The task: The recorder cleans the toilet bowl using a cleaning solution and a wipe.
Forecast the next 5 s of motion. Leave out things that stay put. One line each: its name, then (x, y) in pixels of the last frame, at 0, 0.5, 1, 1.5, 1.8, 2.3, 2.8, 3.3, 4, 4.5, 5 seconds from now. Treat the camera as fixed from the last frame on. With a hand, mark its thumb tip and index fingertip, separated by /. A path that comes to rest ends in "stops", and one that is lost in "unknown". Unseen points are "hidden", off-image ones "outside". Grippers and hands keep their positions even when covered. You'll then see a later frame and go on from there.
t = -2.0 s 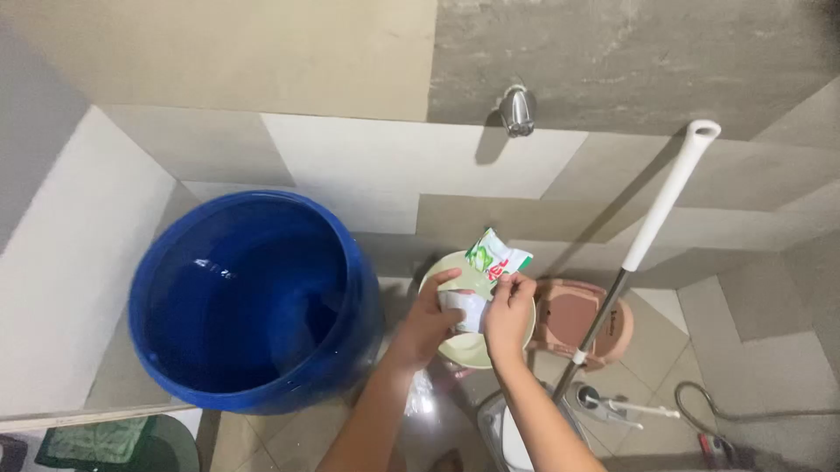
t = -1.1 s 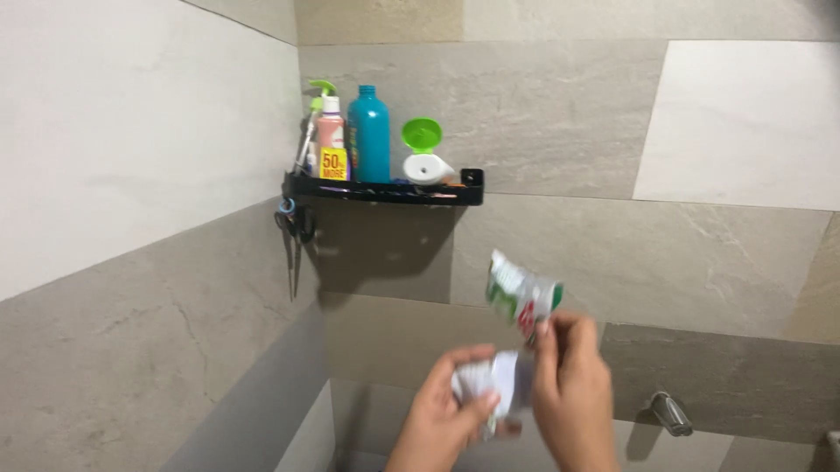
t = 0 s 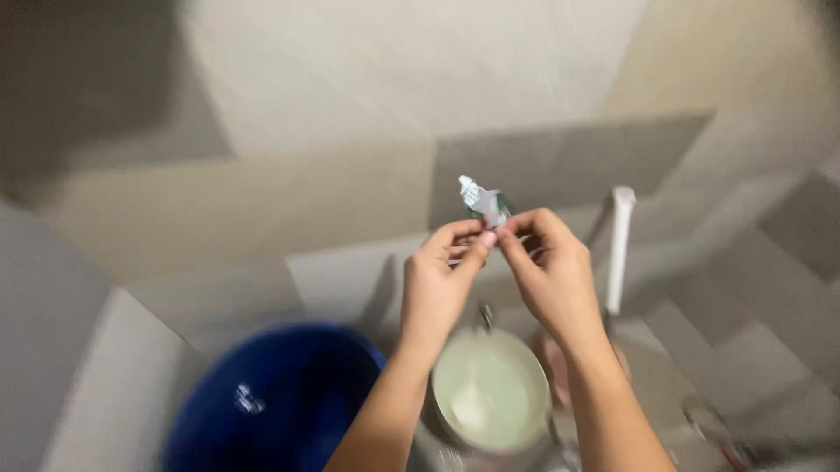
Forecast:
green and white detergent sachet: (484, 203) (498, 358) (466, 393) (466, 392) (465, 393) (464, 416) (463, 438) (465, 419) (464, 429) (462, 438) (461, 446)
cream plastic water dipper: (470, 406) (470, 406) (470, 406) (489, 433) (482, 407) (503, 411) (516, 389) (507, 386) (510, 410) (502, 394) (500, 424)
left hand: (489, 242)/(483, 232) (501, 372)/(493, 374) (462, 392)/(459, 397) (463, 393)/(458, 393) (465, 396)/(460, 397) (465, 404)/(464, 413) (459, 440)/(451, 442) (462, 427)/(459, 427) (461, 424)/(460, 431) (467, 421)/(460, 416) (463, 444)/(456, 440)
right hand: (501, 232)/(508, 232) (508, 372)/(517, 369) (490, 410)/(486, 385) (493, 413)/(498, 412) (498, 411)/(508, 412) (523, 432)/(520, 402) (526, 426)/(543, 397) (532, 426)/(532, 389) (523, 439)/(537, 419) (529, 445)/(534, 404) (511, 446)/(520, 433)

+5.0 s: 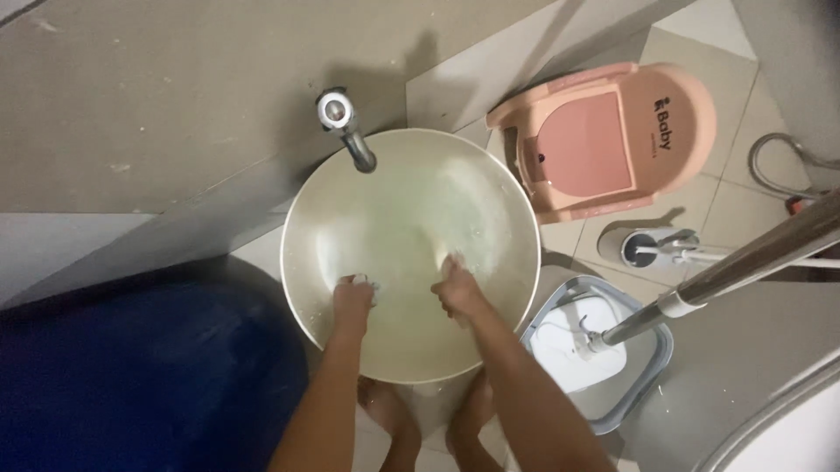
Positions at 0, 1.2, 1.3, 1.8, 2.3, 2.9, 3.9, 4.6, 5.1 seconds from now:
green and white detergent sachet: (366, 286) (361, 280) (354, 282) (353, 285) (352, 288) (354, 272) (405, 362) (448, 431) outside
cream plastic water dipper: (423, 252) (422, 247) (423, 254) (389, 285) (429, 248) (419, 285) (409, 212) stops
left hand: (367, 286)/(360, 276) (358, 286)/(352, 271) (352, 286)/(352, 274) (340, 273)/(348, 265) (347, 293)/(342, 292) (356, 297)/(348, 278) (409, 332)/(394, 281) (458, 372)/(446, 348) (441, 462)/(439, 433)
right hand: (437, 284)/(455, 257) (445, 289)/(460, 249) (445, 299)/(465, 264) (456, 387)/(458, 328) (441, 298)/(449, 256) (474, 426)/(491, 347) (451, 398)/(446, 377) (487, 471)/(458, 464) outside

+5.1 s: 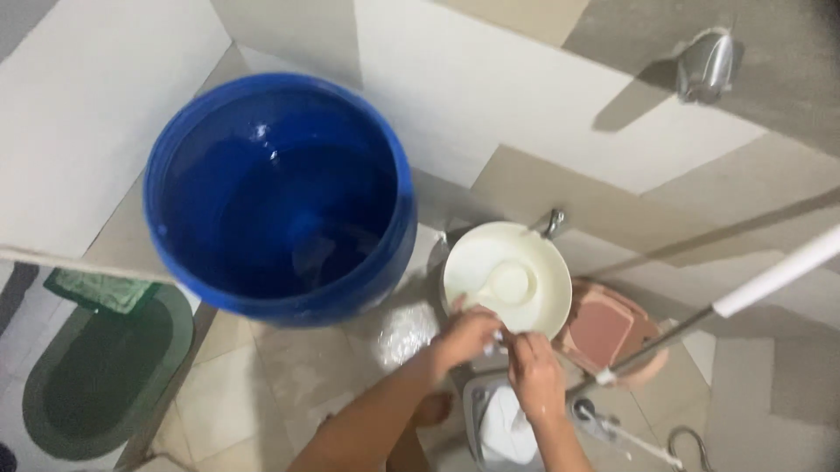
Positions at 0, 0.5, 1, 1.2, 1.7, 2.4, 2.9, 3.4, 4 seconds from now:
green and white detergent sachet: (499, 341) (352, 371) (257, 395) (228, 398) (100, 430) (55, 399) (169, 353) (85, 301) (133, 297)
left hand: (497, 343)/(506, 333) (398, 364)/(398, 314) (328, 353)/(328, 346) (296, 359)/(293, 349) (227, 374)/(224, 368) (202, 381)/(202, 359) (201, 375)/(198, 372) unknown
right hand: (512, 348)/(508, 336) (432, 355)/(429, 344) (346, 360)/(341, 356) (327, 355)/(321, 349) (240, 365)/(230, 362) (197, 378)/(189, 370) (271, 335)/(276, 328) (188, 312)/(205, 298) (339, 399)/(360, 381)

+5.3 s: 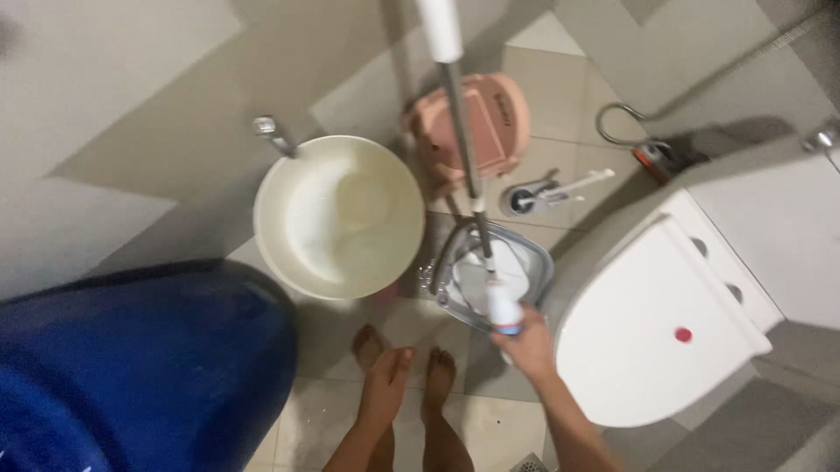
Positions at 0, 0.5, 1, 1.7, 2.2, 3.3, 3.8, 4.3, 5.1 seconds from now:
small white bleach bottle: (503, 308) (380, 269) (345, 256) (321, 196) (387, 247) (343, 218) (349, 233) (433, 284) (615, 346)
left hand: (408, 354)/(412, 353) (352, 344)/(363, 341) (330, 344)/(343, 340) (327, 352)/(327, 338) (325, 355)/(321, 338) (331, 358)/(324, 337) (334, 361)/(322, 340) (366, 360)/(359, 337) (490, 384)/(485, 370)
right hand: (497, 333)/(512, 310) (415, 274)/(417, 267) (386, 250)/(388, 252) (363, 196)/(362, 196) (402, 244)/(403, 245) (378, 228)/(376, 224) (378, 236)/(376, 231) (421, 300)/(439, 278) (629, 351)/(639, 336)

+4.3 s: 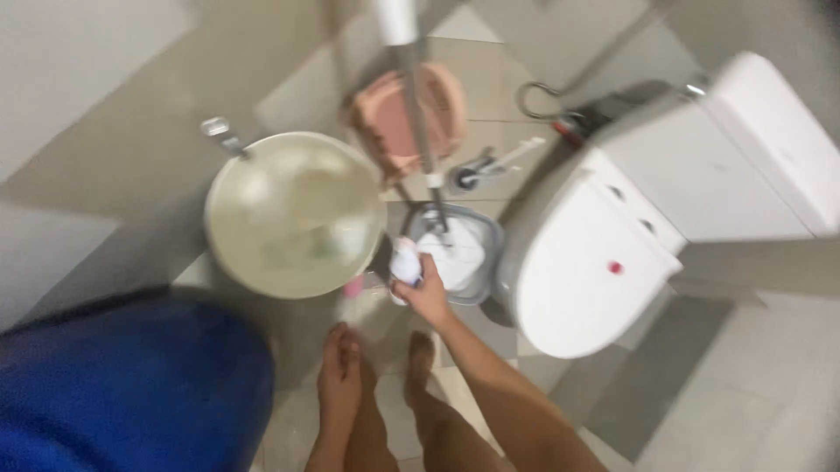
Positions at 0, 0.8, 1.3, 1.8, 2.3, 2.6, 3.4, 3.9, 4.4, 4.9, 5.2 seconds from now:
small white bleach bottle: (406, 266) (557, 305) stops
red bottle cap: (614, 267) (614, 267) (607, 280) (487, 389) outside hidden hidden hidden hidden hidden hidden
left hand: (354, 345)/(344, 326) (467, 350)/(461, 339) (463, 346)/(455, 340) (448, 330)/(453, 319) (191, 460)/(192, 441) outside unknown
right hand: (396, 284)/(409, 262) (579, 302)/(586, 288) (569, 291)/(579, 291) unknown

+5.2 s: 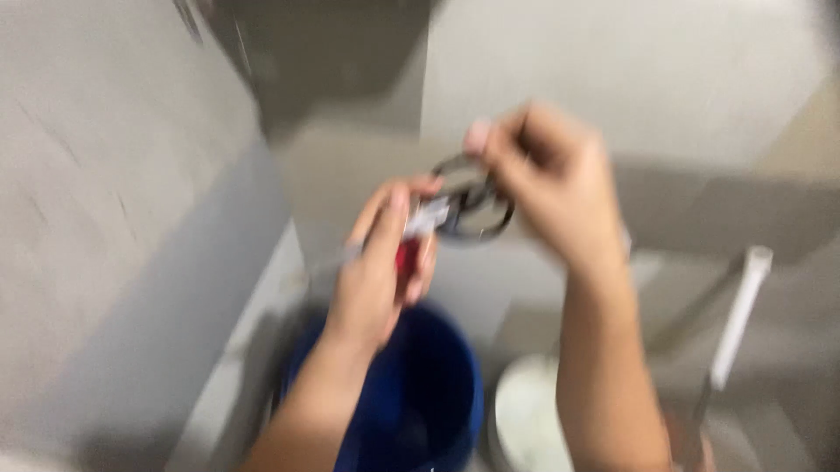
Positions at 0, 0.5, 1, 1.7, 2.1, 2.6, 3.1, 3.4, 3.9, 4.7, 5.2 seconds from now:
blue and white detergent sachet: (458, 42) (445, 50) (486, 46) (620, 458) outside outside outside outside outside outside outside
red bottle cap: (407, 256) (397, 203) (412, 207) hidden hidden hidden hidden hidden hidden hidden hidden
black-handled scissors: (444, 212) (415, 165) (429, 177) (575, 435) outside outside outside outside outside outside outside
left hand: (394, 199)/(438, 200) (381, 151)/(401, 157) (400, 152)/(426, 173) (602, 441)/(595, 447) outside outside outside outside outside outside outside
right hand: (477, 139)/(487, 160) (454, 41)/(466, 68) (512, 45)/(508, 61) outside/(664, 465) outside outside outside outside outside outside outside

